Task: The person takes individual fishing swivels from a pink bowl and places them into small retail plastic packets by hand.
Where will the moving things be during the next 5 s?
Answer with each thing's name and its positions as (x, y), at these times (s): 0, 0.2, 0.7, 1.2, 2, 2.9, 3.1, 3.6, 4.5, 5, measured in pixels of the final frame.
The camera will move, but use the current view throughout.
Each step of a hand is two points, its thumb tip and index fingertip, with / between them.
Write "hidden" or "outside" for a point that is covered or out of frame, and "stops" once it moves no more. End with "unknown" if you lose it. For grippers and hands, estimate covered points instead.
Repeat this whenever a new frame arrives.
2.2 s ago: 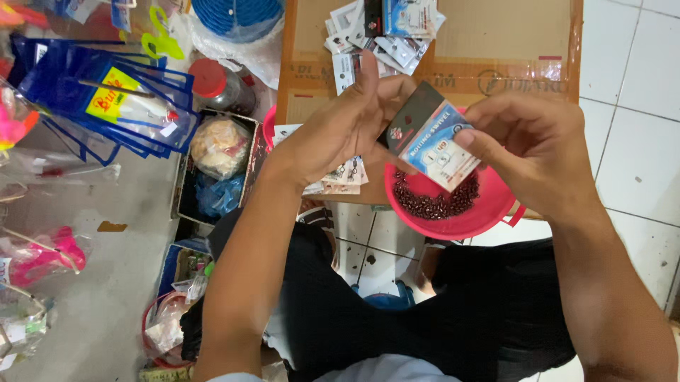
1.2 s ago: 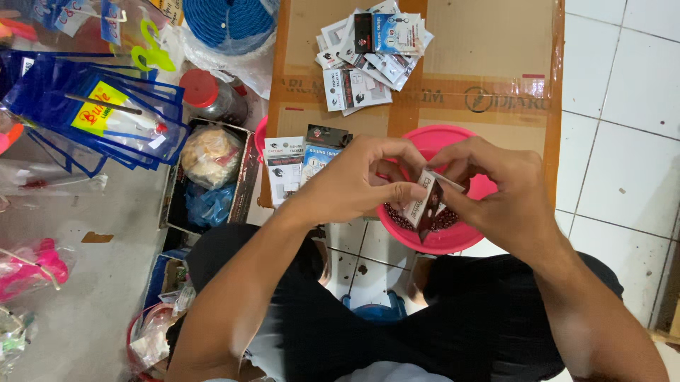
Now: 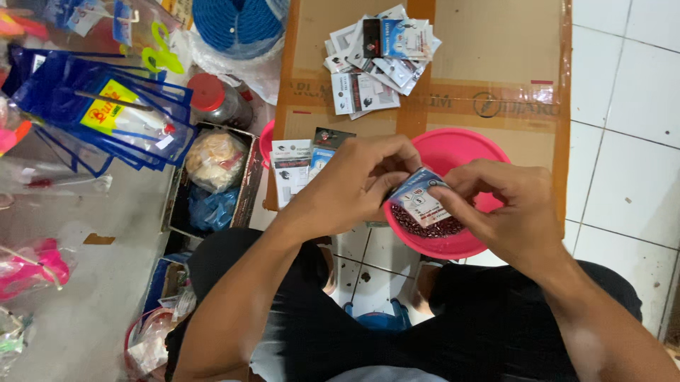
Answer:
blue and black swivel packet: (421, 197) (422, 195) (447, 186) (433, 194) (433, 205) (454, 199) (452, 187) (458, 179) (465, 195) (445, 220)
left hand: (411, 178)/(420, 179) (390, 160)/(398, 158) (418, 199)/(414, 116) (431, 166)/(431, 167) (422, 161)/(430, 163) (427, 170)/(430, 162) (407, 150)/(422, 158) (418, 162)/(427, 159) (435, 196)/(432, 167) (319, 147)/(410, 169)
right hand: (431, 193)/(444, 198) (435, 194)/(449, 198) (462, 178)/(468, 148) (450, 192)/(455, 169) (444, 224)/(430, 156) (484, 212)/(445, 165) (485, 198)/(449, 167) (489, 184)/(456, 162) (519, 209)/(435, 216) (474, 230)/(449, 212)

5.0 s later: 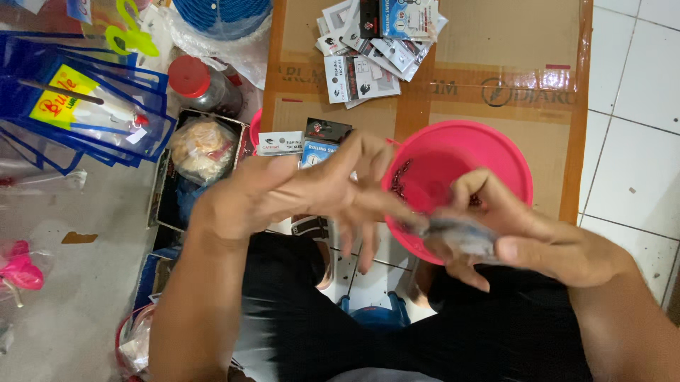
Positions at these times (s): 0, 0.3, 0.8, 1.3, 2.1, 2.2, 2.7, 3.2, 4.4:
blue and black swivel packet: (459, 238) (435, 283) (454, 244) (460, 215) (403, 188) (403, 191) (404, 186) (434, 205) (421, 205)
small metal fishing swivel: hidden hidden hidden hidden hidden hidden hidden (496, 187) (454, 168)
left hand: (304, 155)/(415, 172) (298, 211)/(405, 240) (362, 277)/(394, 216) (425, 210)/(430, 183) (394, 168)/(402, 155) (389, 164)/(398, 160) (387, 179)/(394, 177) (411, 194)/(429, 201) (406, 194)/(416, 201)
right hand: (492, 249)/(460, 222) (477, 288)/(440, 265) (494, 263)/(425, 218) (497, 245)/(439, 181) (418, 219)/(412, 207) (417, 217)/(412, 207) (442, 188)/(436, 185) (504, 196)/(509, 181) (462, 176)/(458, 169)

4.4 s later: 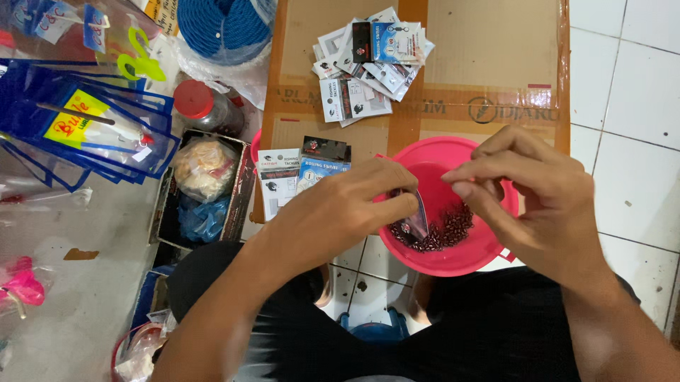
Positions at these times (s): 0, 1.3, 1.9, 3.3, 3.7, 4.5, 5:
blue and black swivel packet: (412, 214) (403, 209) (410, 197) (407, 199) (404, 211) (405, 213) (409, 197)
left hand: (398, 204)/(407, 211) (391, 191)/(396, 185) (392, 183)/(405, 201) (388, 178)/(400, 199) (395, 189)/(397, 185) (397, 192)/(395, 186) (392, 189)/(399, 188)
right hand: (450, 188)/(446, 181) (429, 199)/(438, 191) (452, 159)/(461, 159) (455, 175)/(444, 173) (430, 226)/(442, 225) (432, 219)/(446, 220) (434, 216)/(440, 207)

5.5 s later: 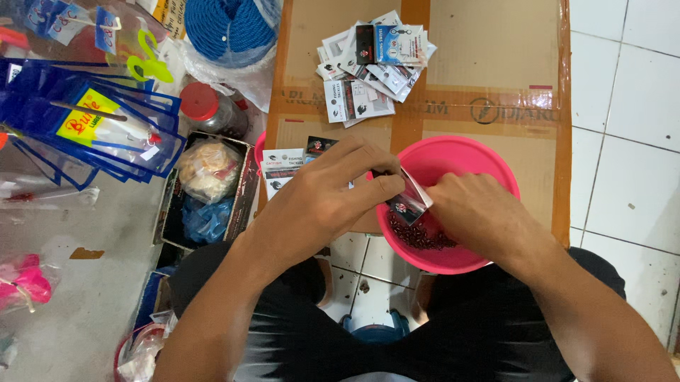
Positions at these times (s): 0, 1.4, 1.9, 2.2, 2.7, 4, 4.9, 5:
small metal fishing swivel: hidden hidden hidden (474, 163) (440, 201) hidden hidden hidden
left hand: (386, 183)/(398, 185) (393, 204)/(403, 204) (397, 209)/(403, 198) (387, 197)/(398, 205) (393, 193)/(398, 203) (387, 201)/(396, 206) (389, 203)/(400, 211) (384, 201)/(397, 212)
right hand: (437, 217)/(442, 212) (439, 194)/(436, 194) (444, 183)/(430, 201) (479, 161)/(489, 163) (460, 177)/(457, 187) (449, 199)/(432, 191) (447, 174)/(454, 176) (452, 168)/(458, 174)

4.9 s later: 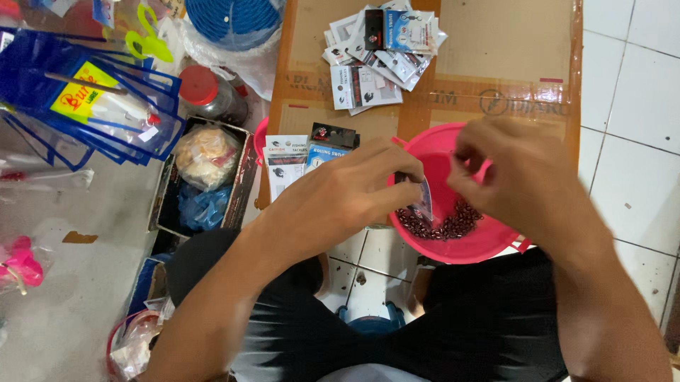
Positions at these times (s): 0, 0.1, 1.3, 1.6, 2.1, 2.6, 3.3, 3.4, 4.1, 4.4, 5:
blue and black swivel packet: (419, 195) (419, 197) (416, 195) (427, 184) (441, 175) (443, 166) (456, 117) (446, 120) (429, 139) (411, 149) (389, 185)
left hand: (398, 193)/(411, 200) (393, 190)/(407, 201) (410, 175)/(409, 180) (421, 187)/(431, 147) (423, 186)/(422, 107) (423, 174)/(430, 109) (352, 115)/(377, 80) (387, 140)/(400, 97) (396, 147)/(404, 134) (385, 143)/(394, 143) (367, 174)/(368, 167)
right hand: (456, 165)/(464, 167) (465, 158)/(472, 163) (421, 216)/(429, 192) (452, 168)/(474, 158) (476, 139)/(501, 121) (483, 135)/(506, 128) (468, 134)/(463, 110) (457, 145)/(450, 116) (446, 158)/(444, 147) (436, 160)/(435, 154) (412, 188)/(421, 133)

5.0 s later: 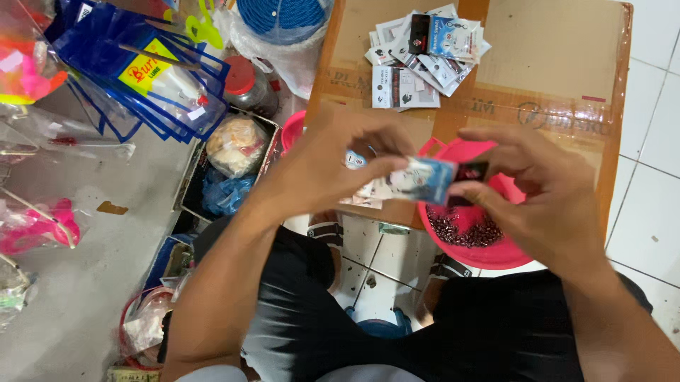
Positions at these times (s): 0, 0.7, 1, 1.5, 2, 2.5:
blue and black swivel packet: (430, 180) (352, 147) (353, 152) (366, 160) stops
left hand: (412, 166)/(413, 159) (344, 134)/(364, 108) (353, 129)/(346, 124) (363, 142)/(354, 129) (391, 90)/(363, 59) (374, 66)/(372, 68)
right hand: (451, 186)/(467, 133) (492, 144)/(506, 118) (481, 143)/(490, 124) (485, 139)/(486, 130) (498, 138)/(499, 132) (491, 147)/(507, 118)

